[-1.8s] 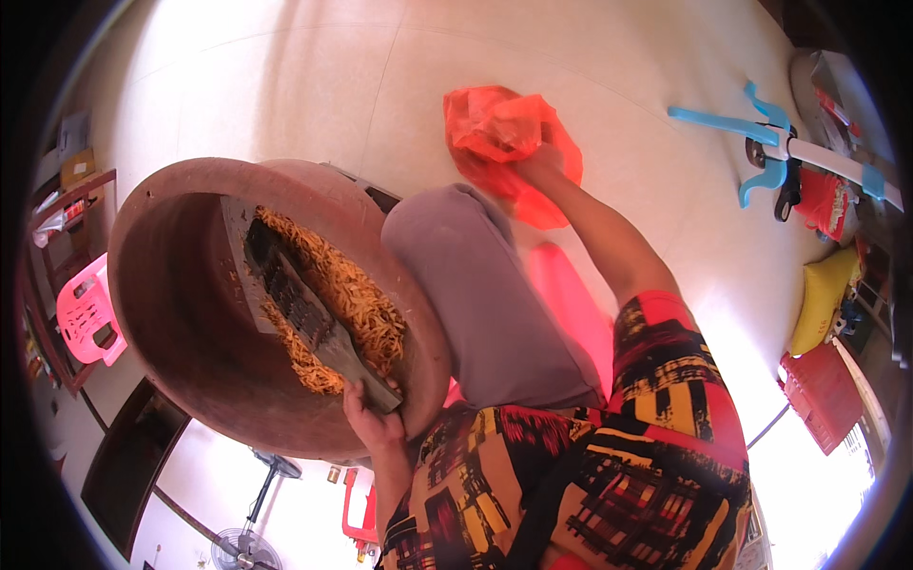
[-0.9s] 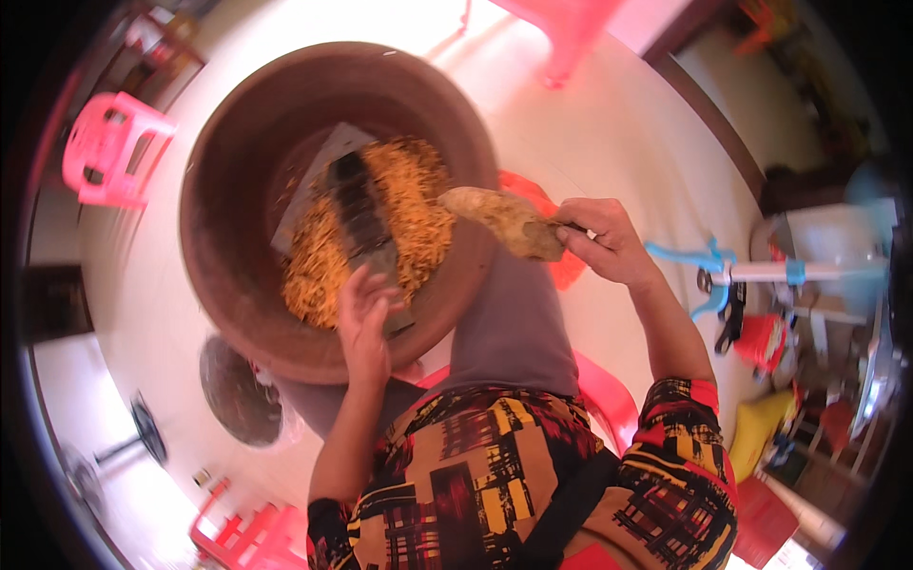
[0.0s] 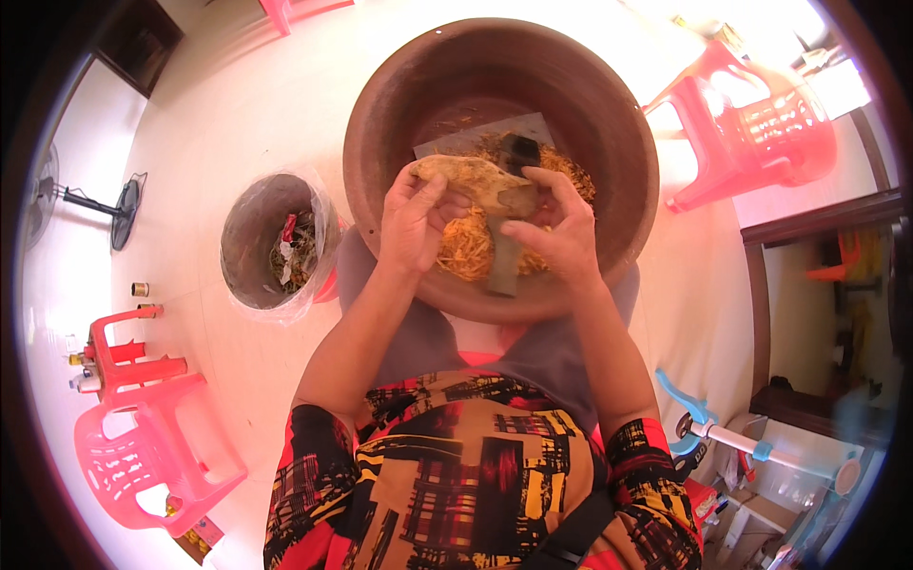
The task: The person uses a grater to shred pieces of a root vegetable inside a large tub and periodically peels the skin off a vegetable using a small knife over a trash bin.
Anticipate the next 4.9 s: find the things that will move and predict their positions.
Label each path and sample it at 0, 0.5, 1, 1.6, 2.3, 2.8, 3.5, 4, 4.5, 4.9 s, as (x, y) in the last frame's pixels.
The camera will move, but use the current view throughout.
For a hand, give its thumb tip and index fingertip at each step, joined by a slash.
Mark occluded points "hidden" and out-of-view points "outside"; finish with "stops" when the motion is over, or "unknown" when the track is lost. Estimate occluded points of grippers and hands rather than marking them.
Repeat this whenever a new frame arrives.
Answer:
sweet potato: (474, 182) (338, 174) (224, 240) (225, 256) (222, 263) (235, 244) (231, 238) (242, 236) stops
left hand: (438, 176)/(442, 163) (288, 183)/(309, 167) (211, 254)/(221, 234) (215, 263)/(221, 249) (218, 262)/(222, 249) (224, 258)/(221, 239) (230, 264)/(225, 250) (238, 266)/(234, 248) (240, 266)/(234, 246) (229, 268)/(237, 267)
right hand: (504, 226)/(522, 181) (353, 205)/(359, 153) (239, 252)/(242, 216) (241, 260)/(241, 240) (235, 258)/(243, 246) (225, 237)/(235, 238) (226, 232)/(229, 226) (235, 242)/(238, 227) (241, 230)/(245, 219) (244, 221)/(247, 217)

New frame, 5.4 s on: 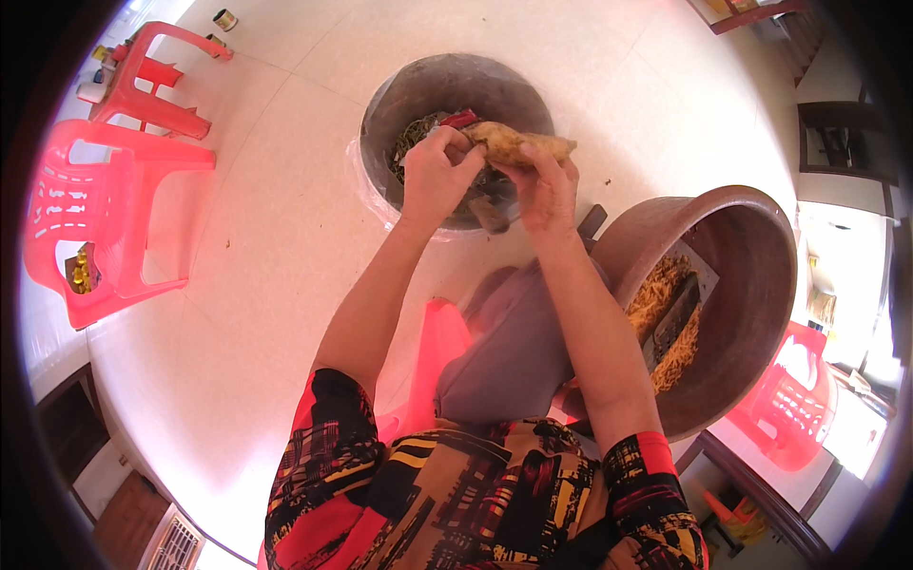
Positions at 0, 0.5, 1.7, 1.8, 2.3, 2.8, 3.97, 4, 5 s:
sweet potato: (516, 145) (509, 150) (399, 160) (400, 170) (395, 185) (392, 181) stops
knife with wooden handle: (478, 204) (478, 204) (483, 176) (483, 174) (479, 193) (486, 153) (455, 206) stops
left hand: (482, 152)/(465, 151) (466, 156)/(455, 156) (383, 146)/(402, 132) (385, 156)/(403, 142) (386, 172)/(400, 160) (379, 160)/(402, 162) (379, 146)/(398, 151) stops
right hand: (530, 144)/(527, 134) (506, 156)/(519, 141) (464, 215)/(479, 194) (473, 214)/(478, 199) (514, 198)/(525, 189) (505, 242)/(510, 221) (490, 258)/(488, 222) (488, 259)/(487, 222) (483, 264)/(482, 226)

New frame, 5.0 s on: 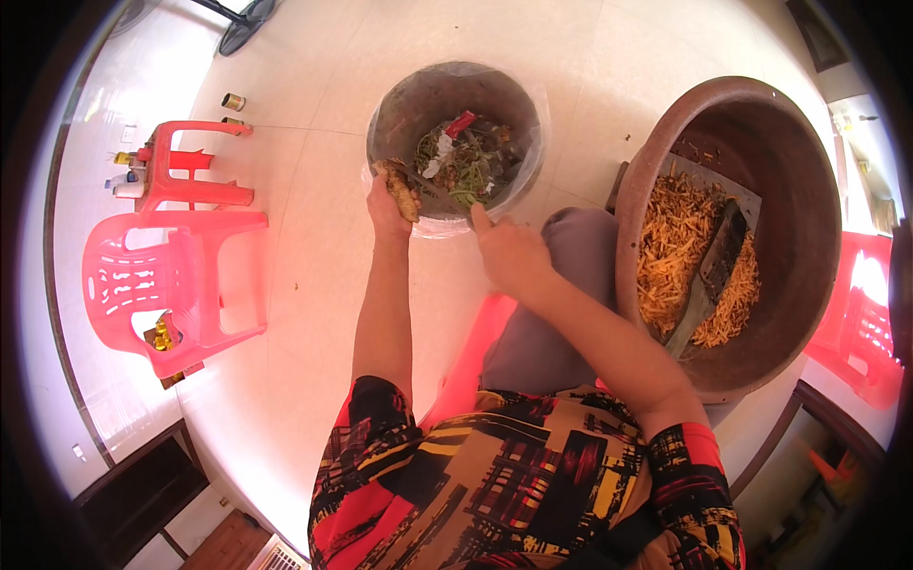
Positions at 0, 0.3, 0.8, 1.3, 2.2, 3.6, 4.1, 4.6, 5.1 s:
sweet potato: (401, 191) (404, 190) (400, 196) (402, 196) (655, 216) (743, 308) (730, 296) stops
knife with wooden handle: (451, 201) (455, 189) (494, 153) (500, 157) hidden hidden hidden hidden hidden
left hand: (383, 172)/(400, 171) (387, 171)/(406, 170) (382, 183)/(407, 178) (384, 184)/(412, 177) (640, 229)/(662, 187) (735, 300)/(748, 264) (717, 283)/(721, 264) (709, 260)/(717, 251) (723, 281)/(717, 266)
right hand: (495, 242)/(484, 207) (492, 227)/(486, 194) (502, 186)/(505, 172) (497, 196)/(497, 191) (646, 274)/(649, 220) (721, 319)/(759, 326) (716, 320)/(750, 318) (706, 310)/(742, 311) (704, 312)/(742, 312)

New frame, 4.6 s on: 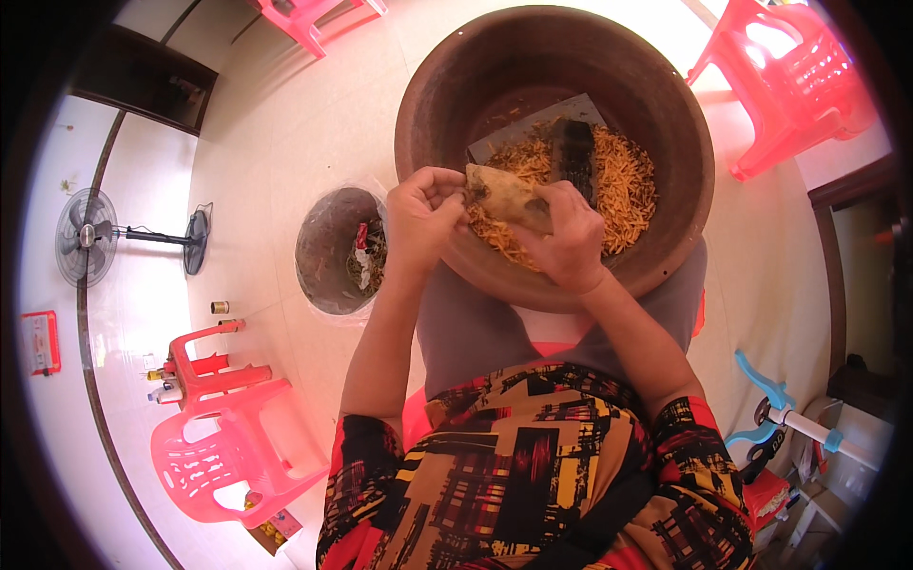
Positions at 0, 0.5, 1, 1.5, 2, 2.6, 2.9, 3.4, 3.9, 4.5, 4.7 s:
sweet potato: (509, 197) (507, 198) (478, 203) (355, 221) (331, 244) (314, 258) (326, 290) (342, 311) stops
knife with wooden handle: hidden hidden hidden hidden hidden hidden hidden (377, 255) (343, 271) stops
left hand: (459, 194)/(462, 181) (474, 194)/(469, 190) (444, 207)/(440, 202) (330, 236)/(334, 234) (315, 251)/(322, 249) (309, 261)/(314, 247) (309, 289)/(322, 271) (328, 308)/(341, 291) (326, 302)/(336, 296) stops
right hand: (519, 224)/(538, 193) (519, 226)/(536, 194) (501, 228)/(505, 197) (377, 230)/(373, 211) (354, 251)/(338, 230) (330, 277)/(336, 257) (368, 267)/(374, 259) (386, 262)/(391, 261) (385, 257)/(365, 250) (393, 255)/(365, 248) (394, 255)/(366, 247)

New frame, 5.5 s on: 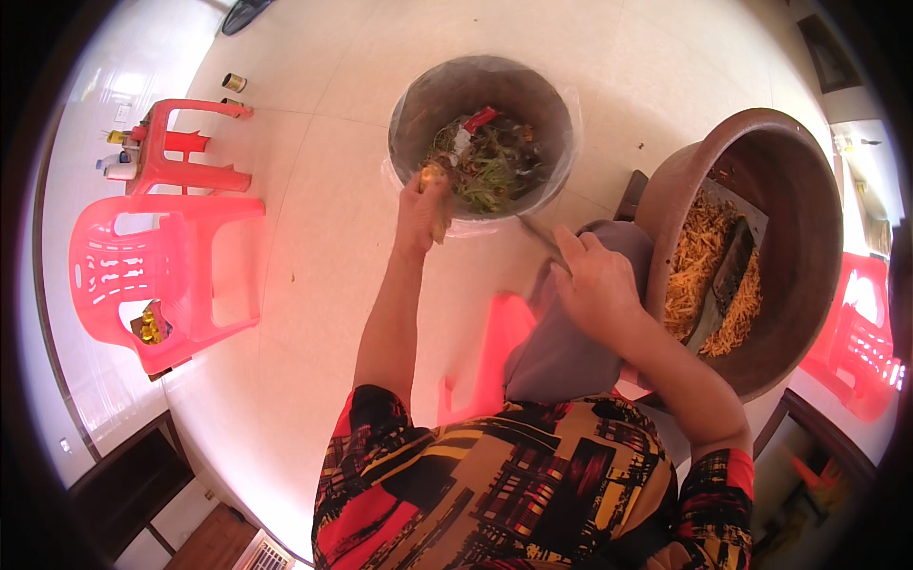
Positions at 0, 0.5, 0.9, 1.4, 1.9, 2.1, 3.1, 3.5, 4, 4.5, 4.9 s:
sweet potato: (435, 197) (436, 194) (436, 189) (427, 196) (432, 195) (434, 190) (528, 205) (723, 278) (757, 340) (738, 350) (725, 346)
knife with wooden handle: (525, 221) (510, 204) (519, 199) (519, 198) (525, 198) (524, 181) hidden hidden hidden hidden hidden
left hand: (439, 173)/(445, 176) (431, 172)/(440, 174) (427, 172)/(441, 176) (415, 176)/(435, 176) (401, 178)/(439, 167) (405, 176)/(437, 164) (547, 244)/(513, 171) (564, 213)/(560, 194) (670, 305)/(681, 284) (749, 351)/(748, 314) (734, 345)/(742, 318)
right hand: (566, 271)/(563, 229) (561, 252)/(557, 225) (554, 248)/(554, 212) (546, 246)/(550, 211) (551, 240)/(552, 214) (544, 214)/(541, 197) (522, 256)/(541, 200) (729, 306)/(701, 287) (747, 367)/(735, 344) (711, 387)/(716, 345) (700, 381)/(703, 335)

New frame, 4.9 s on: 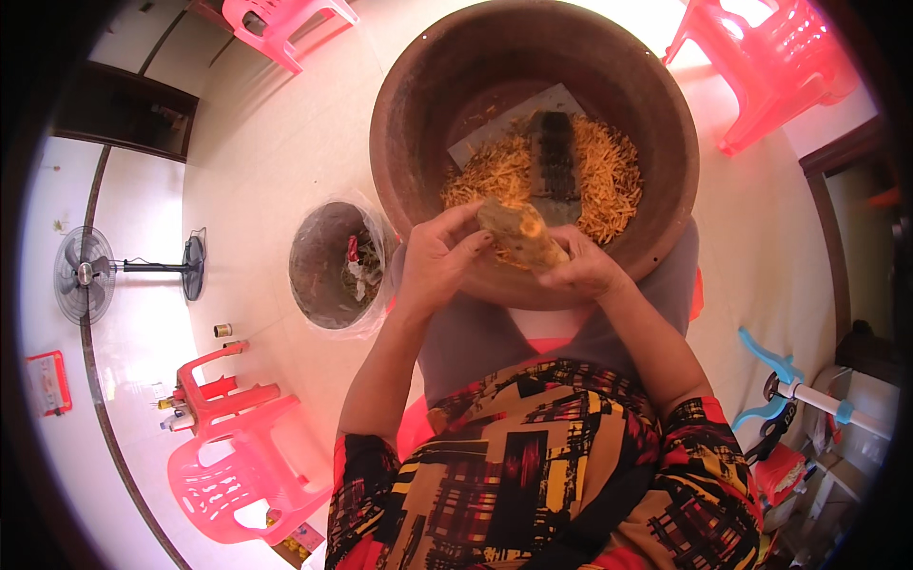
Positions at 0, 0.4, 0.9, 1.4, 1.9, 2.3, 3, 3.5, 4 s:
sweet potato: (521, 235) (522, 239) (510, 246) (499, 264) (491, 276) (514, 247) (605, 176) stops
left hand: (492, 234)/(491, 206) (481, 238)/(481, 234) (467, 240)/(469, 242) (419, 240)/(425, 243) (295, 270)/(286, 268) (389, 242)/(353, 216) (431, 233)/(422, 208) (431, 235)/(418, 212) (554, 251)/(545, 246)
right hand: (545, 281)/(515, 245) (546, 283)/(516, 252) (532, 288)/(511, 271) (532, 309)/(501, 296) (512, 318)/(488, 301) (533, 291)/(521, 262) (596, 204)/(611, 202) (594, 207)/(607, 205) (594, 199)/(606, 197)

